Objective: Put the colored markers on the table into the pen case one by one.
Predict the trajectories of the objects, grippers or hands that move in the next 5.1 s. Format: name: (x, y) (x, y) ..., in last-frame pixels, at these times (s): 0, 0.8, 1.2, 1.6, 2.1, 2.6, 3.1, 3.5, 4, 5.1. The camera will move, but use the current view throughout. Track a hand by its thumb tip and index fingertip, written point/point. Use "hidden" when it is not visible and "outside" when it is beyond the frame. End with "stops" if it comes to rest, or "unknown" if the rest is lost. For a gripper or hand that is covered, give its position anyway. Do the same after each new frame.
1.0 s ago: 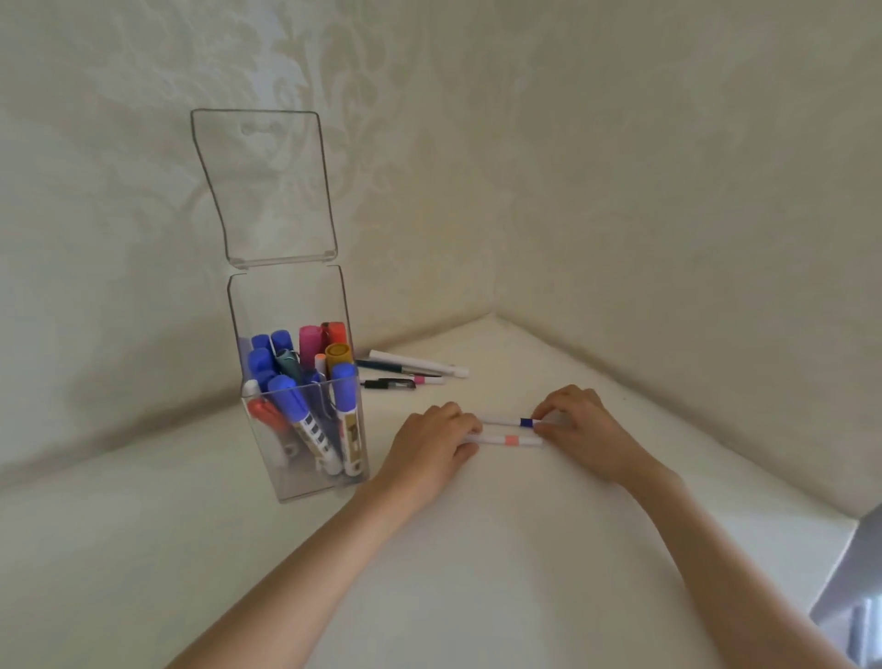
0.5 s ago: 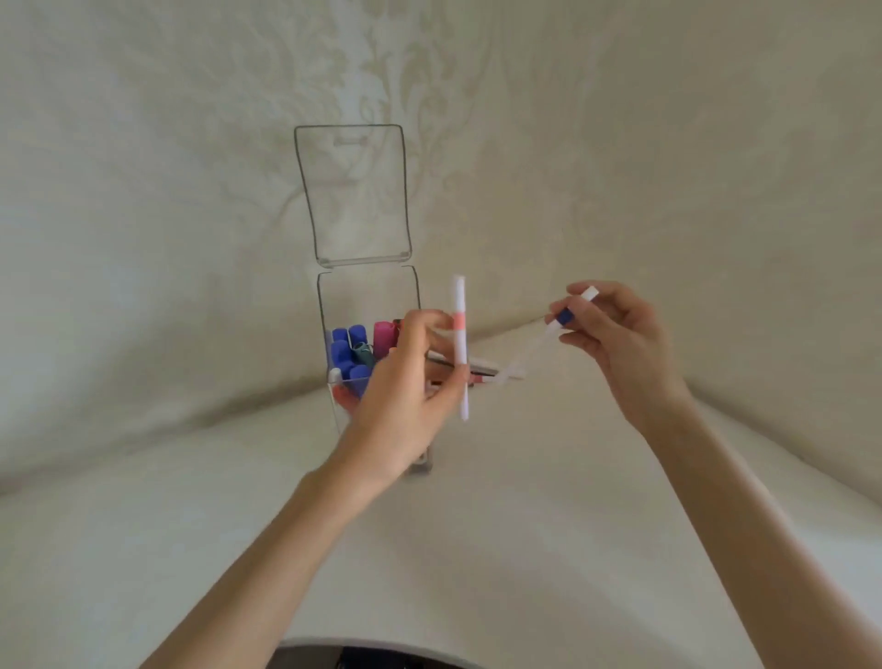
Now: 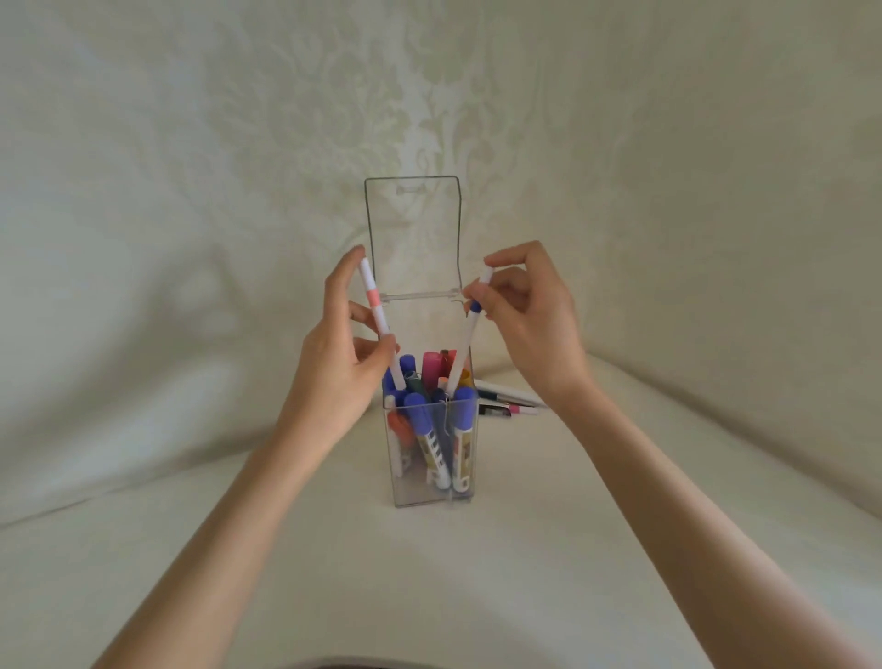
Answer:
thin white marker with orange band: (382, 321) (418, 390) (419, 380) (419, 380) (419, 380) (419, 380) hidden hidden hidden hidden
thin white marker with blue band: (469, 331) (453, 407) (446, 404) stops
thick white marker: (507, 390) (507, 390) (507, 390) (521, 392) (550, 391) (604, 371) (480, 303) (457, 329) (424, 344) (445, 357)
thin white marker with pink band: (509, 408) (509, 408) (509, 408) (509, 408) (510, 410) (543, 352) (393, 307) (388, 320) (369, 330) hidden
left hand: (393, 334)/(362, 244) (394, 390)/(416, 384) (519, 470)/(537, 449) (500, 477)/(511, 455) (518, 404)/(504, 402) (557, 352)/(560, 359) (398, 282)/(410, 280) (380, 294)/(383, 287) (359, 305)/(361, 301) (417, 352)/(408, 358)
right hand: (475, 282)/(491, 266) (459, 369)/(455, 392) (557, 406)/(547, 394) (555, 405)/(548, 399) (581, 402)/(569, 396) (637, 348)/(626, 365) (513, 264)/(495, 271) (455, 295)/(454, 289) (413, 310)/(432, 320) (535, 351)/(522, 355)

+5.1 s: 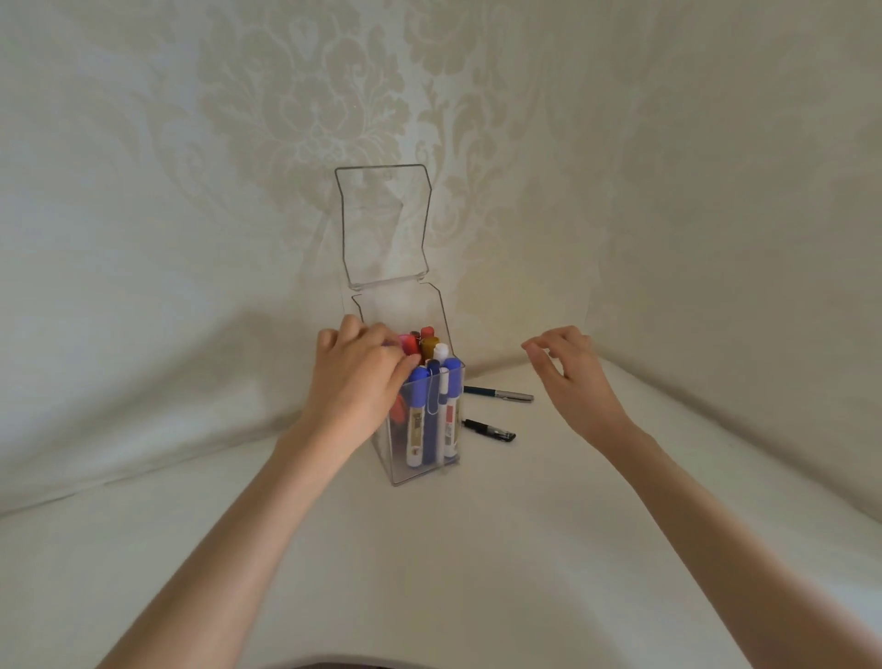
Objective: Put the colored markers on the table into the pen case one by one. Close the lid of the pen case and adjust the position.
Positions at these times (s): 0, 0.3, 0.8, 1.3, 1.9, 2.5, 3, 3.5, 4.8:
black gel pen: (485, 429) (485, 429) (492, 440) (480, 376) (384, 330) (390, 368) (390, 368) (390, 368) hidden
teal pen with silver cap: (498, 393) (498, 393) (532, 398) (559, 337) (515, 313) (434, 312) (407, 354) (402, 362) hidden
left hand: (412, 348)/(403, 353) (523, 437)/(533, 423) (486, 454)/(512, 431) (480, 355)/(481, 334) (389, 329)/(386, 303) (394, 406)/(359, 359) (400, 418)/(375, 368) (396, 413)/(372, 363) (392, 412)/(364, 344)
right hand: (532, 348)/(519, 352) (533, 404)/(529, 389) (557, 402)/(557, 403) (599, 312)/(594, 308) (551, 276)/(542, 266) (470, 276)/(460, 258) (405, 333)/(415, 322) (433, 314)/(421, 324) (440, 383)/(456, 334)

